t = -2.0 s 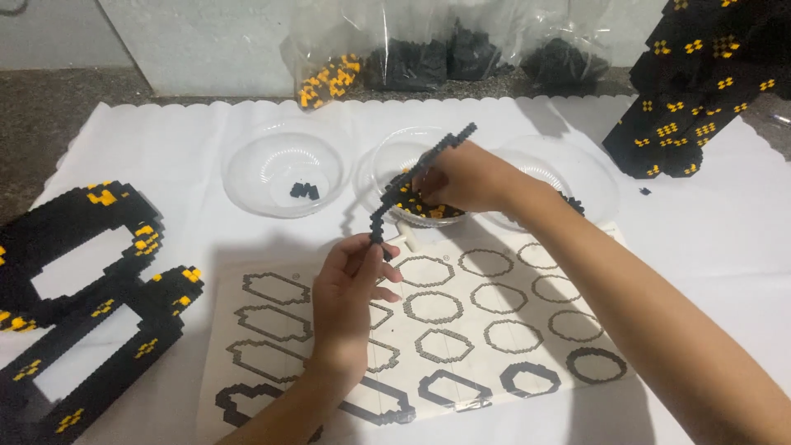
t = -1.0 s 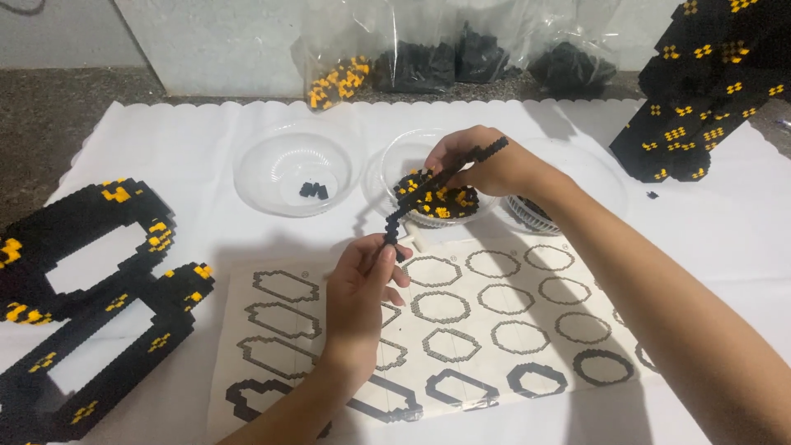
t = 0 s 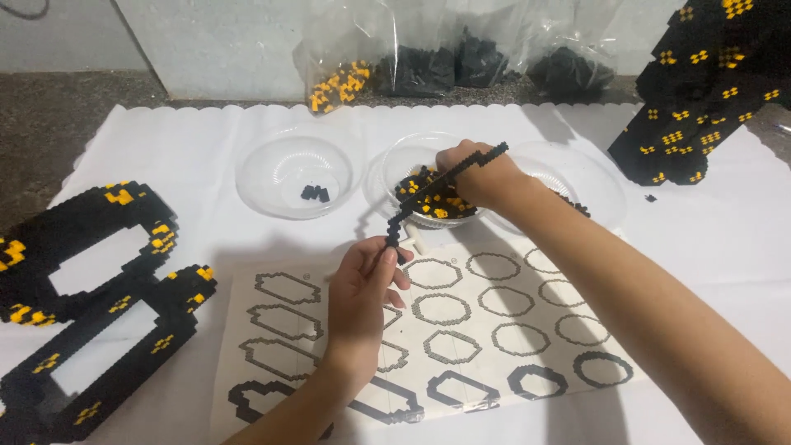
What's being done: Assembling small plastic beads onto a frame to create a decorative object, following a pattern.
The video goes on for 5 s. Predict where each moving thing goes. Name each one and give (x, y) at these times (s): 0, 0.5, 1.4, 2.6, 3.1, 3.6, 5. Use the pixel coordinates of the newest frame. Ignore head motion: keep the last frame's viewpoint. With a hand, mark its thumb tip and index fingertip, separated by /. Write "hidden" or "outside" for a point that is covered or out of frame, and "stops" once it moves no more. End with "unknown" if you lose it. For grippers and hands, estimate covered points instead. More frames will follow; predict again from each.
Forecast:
long stepped black bead strip: (438, 183) (430, 179) (465, 214) (453, 206) (449, 192) (465, 210) (480, 216)
left hand: (389, 255)/(396, 251) (387, 254)/(393, 247) (409, 264)/(417, 255) (416, 266)/(415, 258) (407, 262)/(410, 254) (411, 263)/(414, 256) (416, 264)/(418, 257)
right hand: (469, 169)/(450, 176) (467, 168)/(474, 180) (428, 279)/(418, 276) (426, 285)/(419, 282) (427, 286)/(418, 275) (425, 293)/(434, 263) (426, 296)/(438, 258)

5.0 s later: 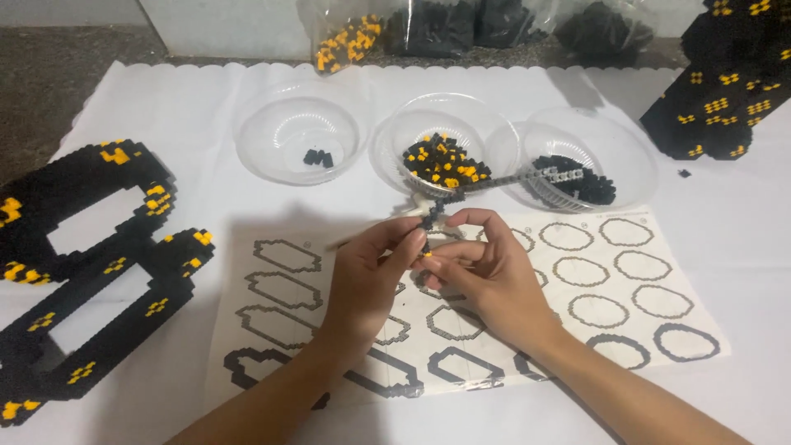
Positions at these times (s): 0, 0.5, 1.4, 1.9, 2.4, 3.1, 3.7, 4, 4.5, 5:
long stepped black bead strip: (492, 183) (488, 190) (480, 185) (485, 190) (482, 186) (486, 190) (479, 174) (465, 157) (464, 159) (455, 155)

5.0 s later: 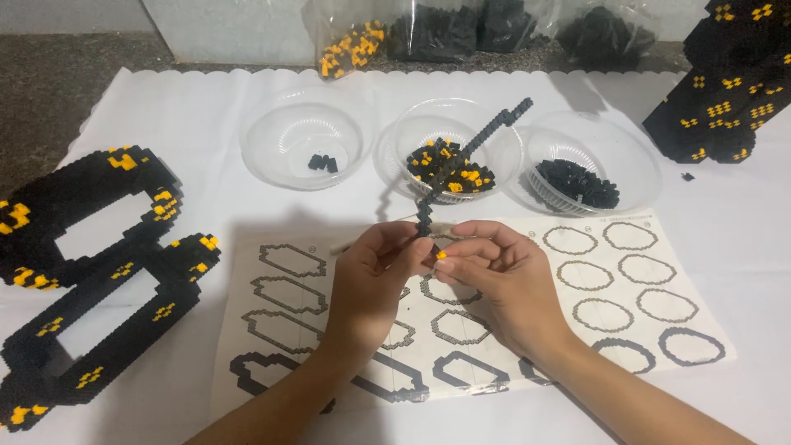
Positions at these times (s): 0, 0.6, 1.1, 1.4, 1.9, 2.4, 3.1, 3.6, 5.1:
long stepped black bead strip: (460, 159) (458, 155) (455, 157) (459, 157) (470, 166) (466, 164) (488, 188) (486, 188) (487, 170)
left hand: (419, 245)/(418, 239) (421, 241)/(420, 235) (421, 243)/(418, 236) (423, 245)/(419, 233) (423, 249)/(422, 235) (424, 249)/(423, 233) (429, 255)/(431, 251) (425, 253)/(429, 243) (340, 136)/(344, 132)
right hand: (437, 266)/(450, 231) (440, 266)/(451, 231) (441, 264)/(451, 230) (436, 266)/(446, 231) (436, 269)/(445, 238) (437, 266)/(447, 234) (442, 276)/(448, 231) (440, 283)/(445, 235) (450, 242)/(444, 245)

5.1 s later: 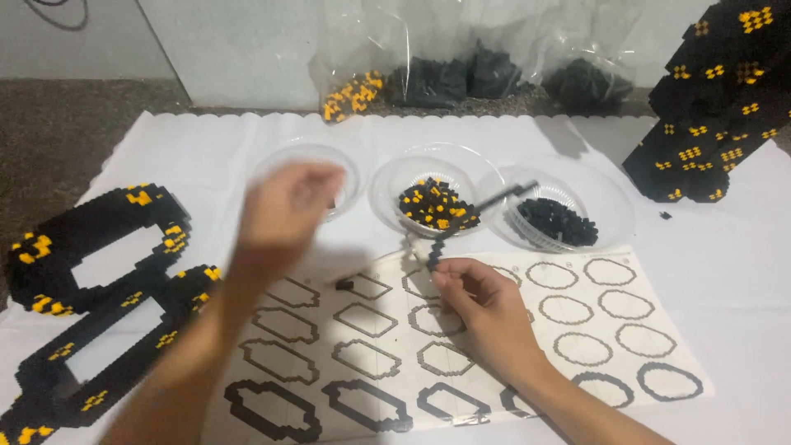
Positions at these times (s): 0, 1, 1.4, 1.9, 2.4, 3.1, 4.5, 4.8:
long stepped black bead strip: (471, 211) (496, 226) (496, 240) (492, 242) (496, 249) (497, 252) stops
left hand: (338, 181)/(342, 176) (335, 202)/(346, 176) (389, 266)/(394, 240) (422, 280)/(423, 259) (432, 285)/(425, 263) (437, 297)/(419, 260) stops

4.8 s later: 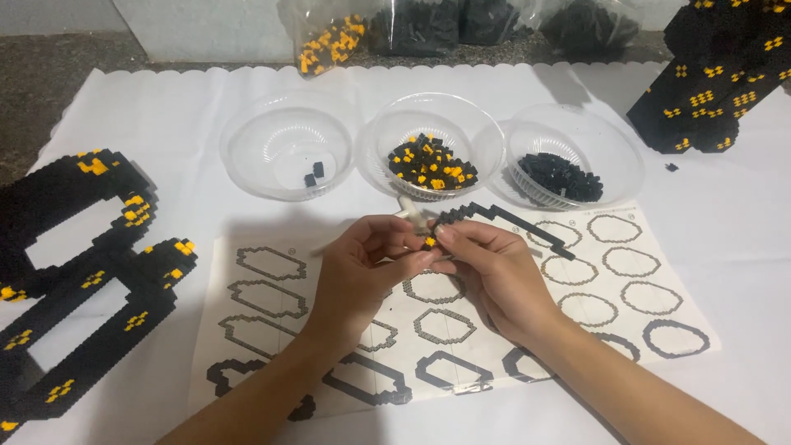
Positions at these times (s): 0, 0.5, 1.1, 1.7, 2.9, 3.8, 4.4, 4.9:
long stepped black bead strip: (501, 213) (505, 213) (506, 219) (502, 219) (503, 221) (506, 223) (511, 229) (484, 234)
small yellow and black bead: (430, 242) (431, 241) (429, 245) (429, 244) (429, 243) (431, 246) (431, 249) (412, 253)
left hand: (432, 257)/(411, 228) (432, 258)/(411, 228) (433, 264)/(415, 232) (430, 264)/(412, 234) (426, 258)/(405, 234) (430, 262)/(410, 240) (432, 264)/(410, 250) (408, 268)/(403, 241)
right hand: (438, 231)/(425, 238) (436, 231)/(426, 234) (438, 237)/(429, 240) (439, 235)/(428, 239) (436, 233)/(428, 237) (442, 239)/(433, 239) (444, 244)/(436, 244) (422, 253)/(414, 253)

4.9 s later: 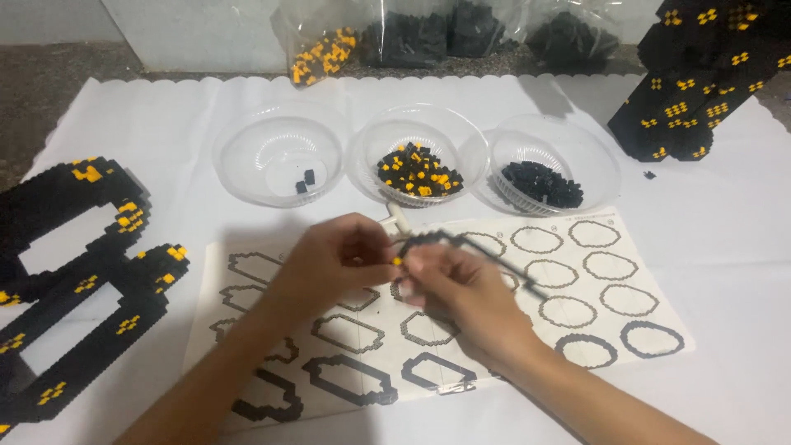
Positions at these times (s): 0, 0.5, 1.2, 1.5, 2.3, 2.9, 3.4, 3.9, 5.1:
long stepped black bead strip: (465, 242) (421, 255) (405, 259) (404, 261) (420, 258) (413, 259) (412, 261) (411, 260) (398, 277)
small white plastic mallet: (391, 221) (391, 221) (395, 234) (388, 237) (383, 257) (377, 252) (372, 282) (373, 293) (379, 255)
small yellow and black bead: (397, 261) (387, 275) (376, 287) (374, 291) (384, 290) (395, 291) hidden hidden (390, 303)
short black bead block: hidden hidden (370, 301) (368, 304) (379, 304) (393, 304) (392, 308) hidden (388, 317)
left hand: (394, 276)/(389, 250) (380, 284)/(382, 267) (366, 244)/(380, 230) (357, 263)/(382, 243) (345, 265)/(360, 248) (343, 256)/(356, 250) (343, 279)/(349, 276) (344, 288)/(353, 285) (347, 262)/(356, 251)
right hand: (405, 261)/(399, 262) (435, 266)/(428, 243) (432, 268)/(424, 244) (432, 265)/(424, 240) (434, 264)/(426, 245) (425, 261)/(417, 249) (427, 261)/(419, 251) (427, 261)/(418, 252) (422, 267)/(410, 256)

